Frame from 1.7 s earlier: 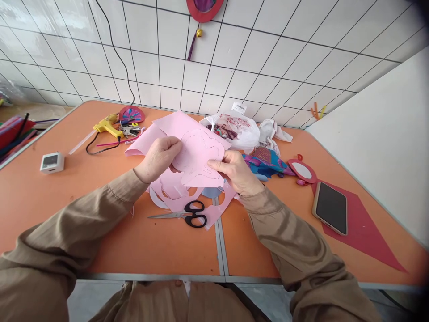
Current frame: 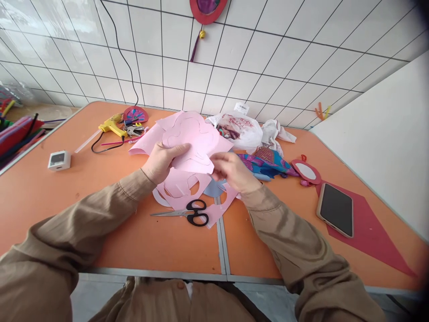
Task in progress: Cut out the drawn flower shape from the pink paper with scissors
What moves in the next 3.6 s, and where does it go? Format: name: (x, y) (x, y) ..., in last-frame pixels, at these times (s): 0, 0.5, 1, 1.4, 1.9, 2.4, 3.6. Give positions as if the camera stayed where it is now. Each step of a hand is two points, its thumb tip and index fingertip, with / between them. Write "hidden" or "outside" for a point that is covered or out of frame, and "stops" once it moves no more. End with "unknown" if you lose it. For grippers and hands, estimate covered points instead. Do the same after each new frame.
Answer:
pink paper with drawn flower: (192, 143) (190, 138) (191, 140) (189, 138) (189, 134) (202, 150) (205, 158)
black-handled scissors: (186, 213) (186, 213) (184, 218) (179, 220) (213, 190) (259, 132) (242, 138)
left hand: (193, 144)/(192, 142) (189, 138)/(188, 138) (192, 142)/(188, 143) (189, 140)/(188, 138) (188, 135)/(187, 132) (199, 152)/(200, 147) (195, 143)/(211, 150)
right hand: (207, 165)/(207, 171) (197, 225)/(191, 215) (201, 215)/(193, 214) (202, 213)/(196, 219) (212, 205)/(203, 194) (231, 146)/(239, 140) (223, 151)/(229, 146)

